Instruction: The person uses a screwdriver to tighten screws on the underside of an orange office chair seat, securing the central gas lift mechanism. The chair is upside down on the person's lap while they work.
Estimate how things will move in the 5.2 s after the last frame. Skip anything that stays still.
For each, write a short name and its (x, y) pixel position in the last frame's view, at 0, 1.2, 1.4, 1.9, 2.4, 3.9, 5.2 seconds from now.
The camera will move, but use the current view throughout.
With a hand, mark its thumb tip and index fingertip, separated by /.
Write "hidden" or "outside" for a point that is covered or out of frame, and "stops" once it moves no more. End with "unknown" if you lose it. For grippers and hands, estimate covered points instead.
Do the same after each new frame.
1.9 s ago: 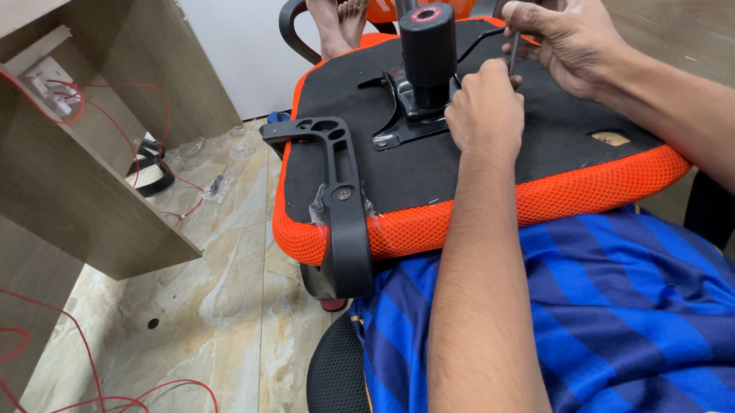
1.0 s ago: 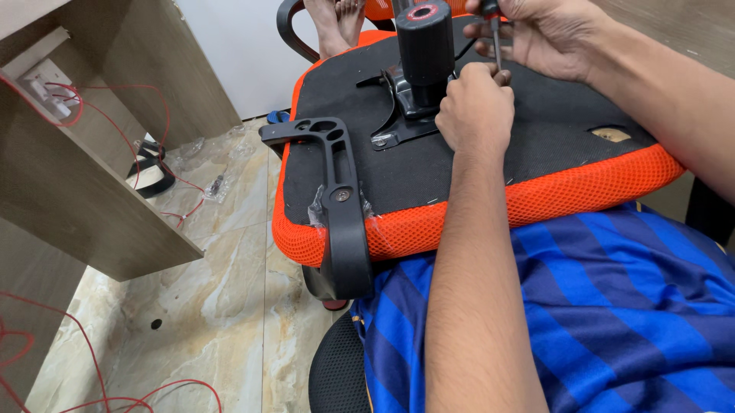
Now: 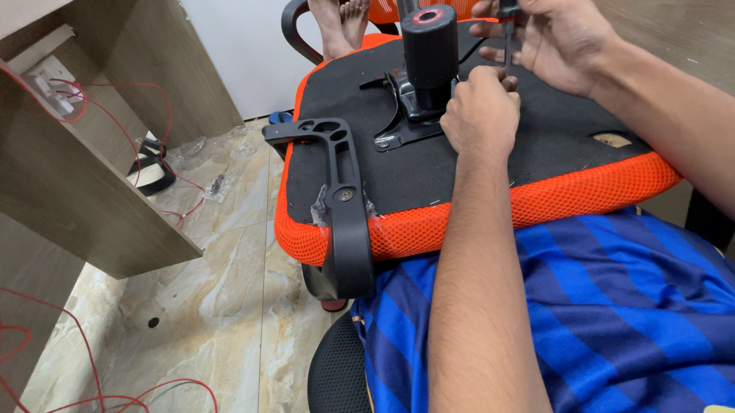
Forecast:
red and black screwdriver: (508, 16) (516, 17) (505, 21) (514, 17) (528, 18) (521, 21) (509, 22)
right hand: outside/(503, 7) outside (500, 2)/(500, 10) outside outside outside/(522, 1) (506, 17)/(506, 22)

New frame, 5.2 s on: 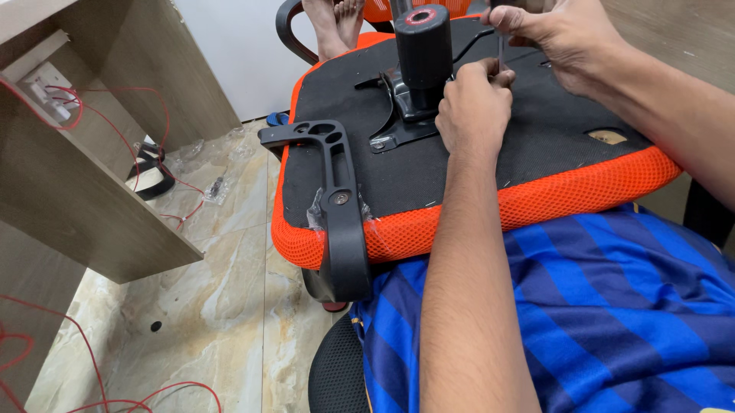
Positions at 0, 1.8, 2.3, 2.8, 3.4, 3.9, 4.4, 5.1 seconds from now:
red and black screwdriver: (502, 21) (514, 22) (511, 21) (503, 21) (495, 20) (554, 31) (541, 43) (525, 49)
left hand: (506, 74)/(502, 72) (505, 81)/(507, 84) (501, 75)/(510, 82) (505, 77)/(502, 76) (503, 78)/(507, 83) (514, 26)/(499, 39) (469, 31)/(489, 39) (448, 41)/(505, 46)
right hand: (499, 15)/(499, 20) outside/(514, 7) outside/(535, 2) outside/(500, 6) (491, 2)/(491, 16) outside/(547, 16) (520, 84)/(518, 76) (519, 95)/(510, 91)

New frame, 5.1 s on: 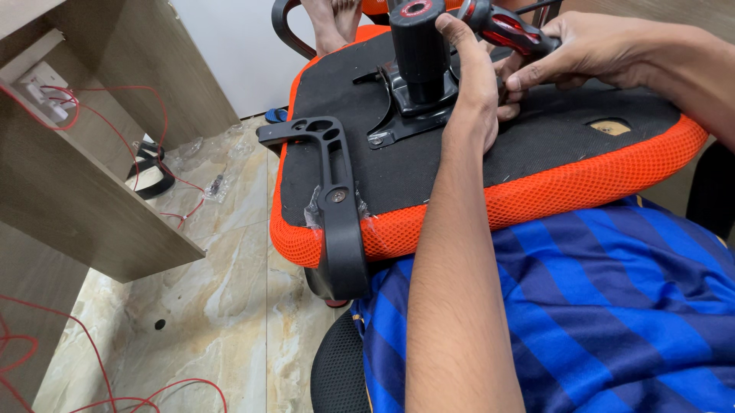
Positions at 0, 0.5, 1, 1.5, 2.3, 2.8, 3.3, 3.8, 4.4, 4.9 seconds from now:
red and black screwdriver: (523, 37) (569, 51) (616, 72) (626, 76) (625, 73) (620, 80) (620, 79) (633, 75) (634, 77) (629, 72)
small metal screw: hidden (566, 94) (607, 113) hidden hidden hidden hidden hidden hidden hidden
left hand: (442, 30)/(501, 33) (507, 58)/(515, 79) (582, 123)/(586, 113) (616, 131)/(581, 113) (621, 137)/(591, 110) (615, 138)/(581, 113) (601, 132)/(593, 108) (609, 129)/(603, 116) (598, 125)/(599, 103) (626, 133)/(592, 124)
right hand: (517, 84)/(508, 80) (574, 82)/(554, 76) (621, 102)/(606, 82) (631, 112)/(636, 88) (618, 114)/(611, 87) (613, 117)/(612, 96) (618, 114)/(612, 105) (614, 118)/(607, 99) (622, 123)/(603, 95) (612, 109)/(616, 93)

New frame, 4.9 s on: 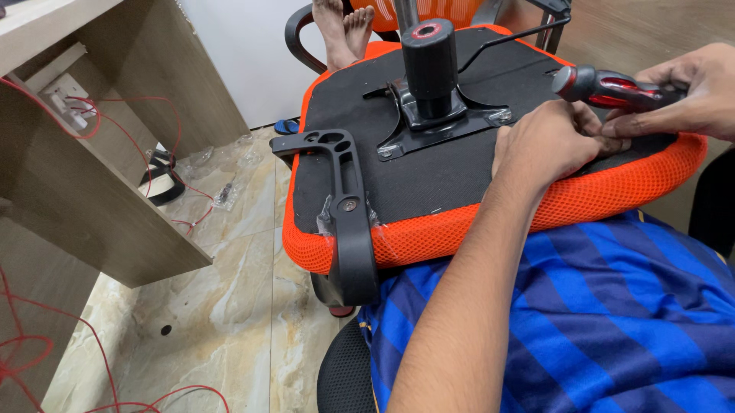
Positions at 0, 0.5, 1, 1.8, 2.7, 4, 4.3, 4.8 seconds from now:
left hand: (629, 151)/(596, 142) (599, 144)/(598, 132) (591, 143)/(594, 126) (590, 148)/(602, 120) (595, 145)/(606, 127) (597, 146)/(606, 133) (595, 141)/(593, 121) (591, 147)/(588, 122)
right hand: (615, 128)/(619, 113) (617, 132)/(607, 119) (613, 130)/(601, 107) (611, 139)/(620, 112) (614, 131)/(630, 114) (622, 135)/(641, 119) (619, 127)/(621, 100) (614, 128)/(640, 112)

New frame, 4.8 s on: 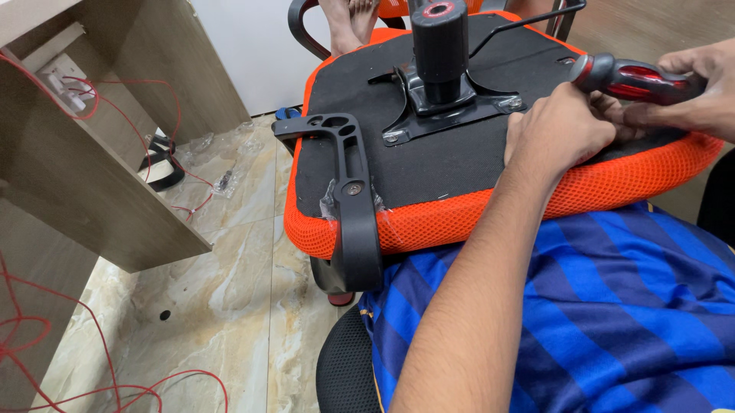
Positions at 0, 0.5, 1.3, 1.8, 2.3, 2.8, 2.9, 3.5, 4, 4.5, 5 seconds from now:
left hand: (604, 136)/(601, 111) (633, 141)/(614, 118) (607, 131)/(602, 111) (603, 139)/(602, 120) (606, 138)/(606, 118) (607, 136)/(602, 119) (618, 133)/(620, 115) (625, 142)/(604, 122) (602, 139)/(601, 125) (611, 129)/(612, 113) (610, 132)/(606, 116)
right hand: (626, 119)/(653, 102) (631, 128)/(646, 105) (629, 119)/(640, 102) (625, 123)/(651, 109) (633, 123)/(660, 107) (630, 129)/(641, 107) (621, 120)/(637, 104) (628, 120)/(651, 108) (623, 121)/(628, 103) (626, 118)/(639, 101) (624, 119)/(640, 99)

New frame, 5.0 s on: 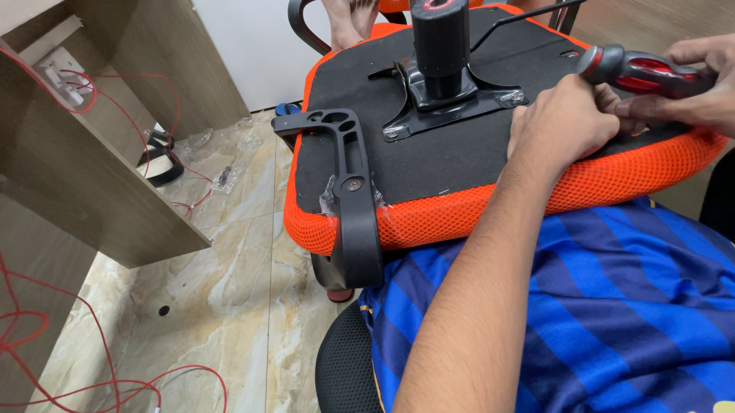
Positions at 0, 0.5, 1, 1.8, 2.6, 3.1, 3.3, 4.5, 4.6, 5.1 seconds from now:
red and black screwdriver: (659, 76) (653, 82) (656, 85) (653, 91) (653, 90) (659, 75) (655, 45) (669, 9) (675, 7) (641, 14)
left hand: (612, 126)/(609, 110) (605, 131)/(615, 109) (612, 123)/(608, 122) (607, 129)/(597, 119) (627, 133)/(610, 116) (657, 126)/(629, 103) (643, 125)/(632, 108) (655, 99)/(635, 89) (648, 101)/(633, 88) (646, 101)/(624, 95)
right hand: (627, 114)/(643, 94) (628, 118)/(651, 102) (631, 122)/(631, 102) (630, 130)/(632, 113) (631, 133)/(656, 113) (644, 112)/(641, 100) (658, 74)/(661, 85) outside outside (653, 55)/(651, 45)

